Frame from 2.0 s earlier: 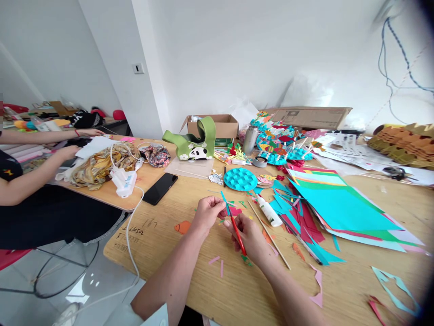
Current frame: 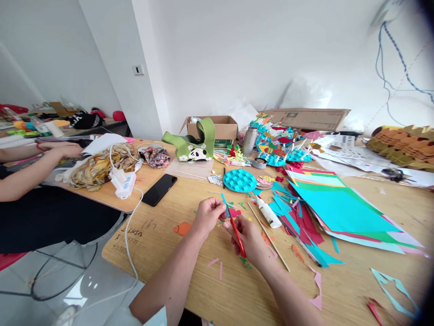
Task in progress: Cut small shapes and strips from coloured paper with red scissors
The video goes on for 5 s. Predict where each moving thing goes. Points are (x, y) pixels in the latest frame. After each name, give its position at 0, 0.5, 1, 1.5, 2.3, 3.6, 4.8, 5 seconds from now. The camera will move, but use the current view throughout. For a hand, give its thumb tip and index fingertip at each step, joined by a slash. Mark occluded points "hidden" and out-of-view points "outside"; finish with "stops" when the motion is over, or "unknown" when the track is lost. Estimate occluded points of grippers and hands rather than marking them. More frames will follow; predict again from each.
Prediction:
red scissors: (237, 234) (237, 234) (237, 234) (243, 228) (250, 224) (254, 227) (259, 223) (264, 221)
thin turquoise paper strip: (226, 205) (226, 205) (226, 205) (221, 200) (230, 207) (214, 194) (222, 204) (223, 205)
left hand: (228, 205)/(225, 210) (229, 206)/(226, 210) (229, 206)/(226, 210) (223, 201)/(221, 204) (228, 202)/(228, 205) (219, 197)/(216, 196) (214, 192)/(210, 196) (215, 193)/(210, 197)
right hand: (221, 222)/(233, 230) (222, 221)/(234, 231) (221, 222)/(234, 230) (230, 214)/(236, 225) (232, 217)/(242, 215) (236, 219)/(244, 217) (239, 216)/(249, 216) (245, 213)/(253, 215)

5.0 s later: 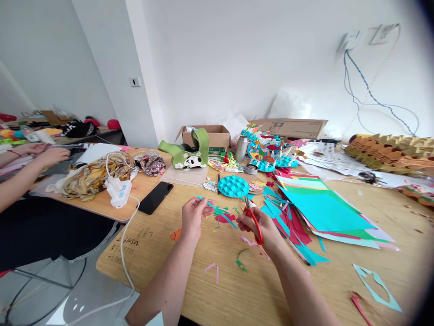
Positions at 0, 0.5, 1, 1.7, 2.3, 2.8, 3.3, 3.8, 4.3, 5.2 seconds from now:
red scissors: (253, 222) (246, 226) (251, 225) (284, 289) (370, 289) (355, 280) (341, 272) stops
thin turquoise paper strip: (217, 210) (222, 213) (222, 213) (198, 241) (196, 228) (192, 224) stops
crimson paper fish: (224, 218) (224, 218) (224, 218) (224, 218) (224, 218) (224, 218) (224, 218) (224, 218) (224, 218) (222, 232)
left hand: (210, 199)/(205, 202) (221, 205)/(217, 208) (215, 203)/(212, 205) (204, 199)/(204, 201) (208, 202)/(209, 203) (204, 200)/(204, 201) stops
right hand: (238, 216)/(245, 218) (228, 224)/(240, 221) (234, 223)/(241, 221) (286, 288)/(273, 274) (356, 279)/(344, 275) (311, 252)/(304, 251) (221, 253)/(223, 249) (228, 247)/(229, 245) (222, 234)/(216, 236) (229, 231)/(220, 225)

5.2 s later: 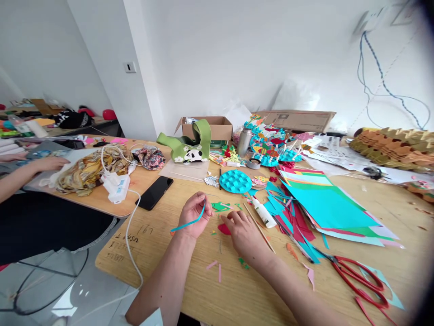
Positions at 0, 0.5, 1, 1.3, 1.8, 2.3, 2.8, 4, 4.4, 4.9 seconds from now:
thin turquoise paper strip: (192, 222) (192, 222) (193, 222) (193, 221) (193, 219) (194, 220) (233, 222) (229, 218) stops
left hand: (205, 196)/(205, 199) (204, 196)/(205, 198) (206, 197)/(206, 199) (206, 197)/(206, 199) (206, 197)/(206, 199) (206, 197)/(206, 199) (224, 203)/(222, 205) (219, 219)/(226, 215) (241, 253)/(233, 230) (242, 252)/(233, 226)
right hand: (232, 228)/(223, 221) (239, 226)/(230, 222) (242, 227)/(236, 228) (235, 229)/(224, 228) (241, 245)/(231, 247) (232, 256)/(223, 254) (234, 214)/(235, 217) (237, 220)/(241, 227) (237, 221)/(242, 228) (237, 220)/(238, 227)

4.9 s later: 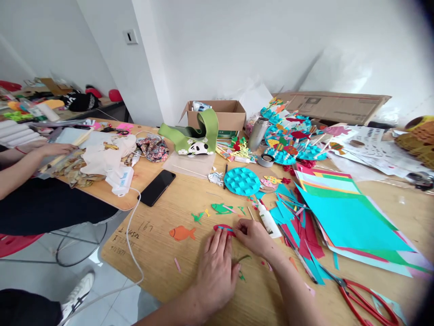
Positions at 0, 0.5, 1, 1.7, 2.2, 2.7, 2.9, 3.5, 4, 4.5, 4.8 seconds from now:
left hand: (238, 266)/(232, 236) (237, 263)/(232, 236) (236, 260)/(230, 233) (233, 265)/(226, 238) (234, 267)/(227, 238) (234, 265)/(227, 236) (233, 264)/(227, 236) (234, 260)/(228, 234) (233, 259)/(228, 233) (234, 257)/(228, 232) unknown

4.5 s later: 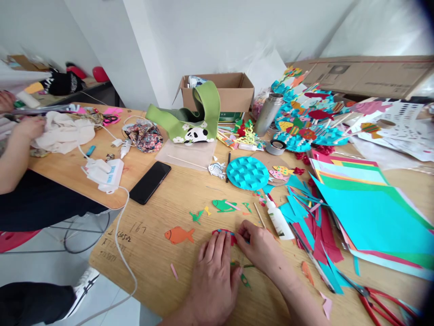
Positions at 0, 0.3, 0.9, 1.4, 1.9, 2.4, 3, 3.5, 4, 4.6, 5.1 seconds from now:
thin turquoise paper strip: (229, 233) (229, 233) (229, 233) (228, 233) (229, 234) (226, 235) (239, 243) (243, 245) (245, 245) (232, 243) (231, 241)
short pink paper strip: (231, 206) (231, 206) (231, 206) (231, 206) (231, 206) (231, 206) (231, 206) (231, 206) (237, 211) (235, 238) (236, 233)
right hand: (238, 233)/(240, 238) (238, 233)/(240, 239) (238, 232)/(239, 239) (238, 233)/(240, 239) (238, 233)/(239, 238) (238, 233)/(240, 239) (247, 227)/(248, 233) (240, 211)/(240, 211) (243, 215)/(243, 219) (244, 234)/(246, 241) (243, 236)/(245, 243)

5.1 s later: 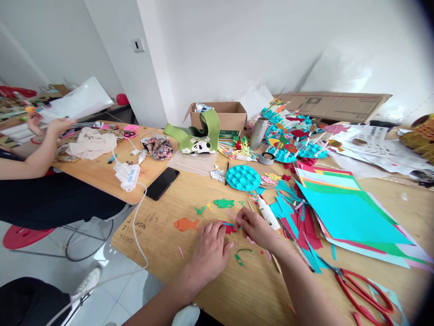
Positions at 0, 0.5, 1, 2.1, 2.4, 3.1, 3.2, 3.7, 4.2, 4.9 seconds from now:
short pink paper strip: (233, 218) (226, 228) (224, 227) (232, 216) (228, 214) stops
left hand: (231, 243)/(229, 230) (211, 241)/(222, 231) (210, 241)/(221, 229) (211, 239)/(222, 228) (210, 240)/(222, 229) (209, 238)/(222, 226) (210, 240)/(223, 231) (219, 246)/(230, 233) stops
right hand: (237, 219)/(239, 224) (237, 230)/(234, 232) (235, 229)/(232, 230) (240, 213)/(237, 216) (235, 225)/(231, 227) stops

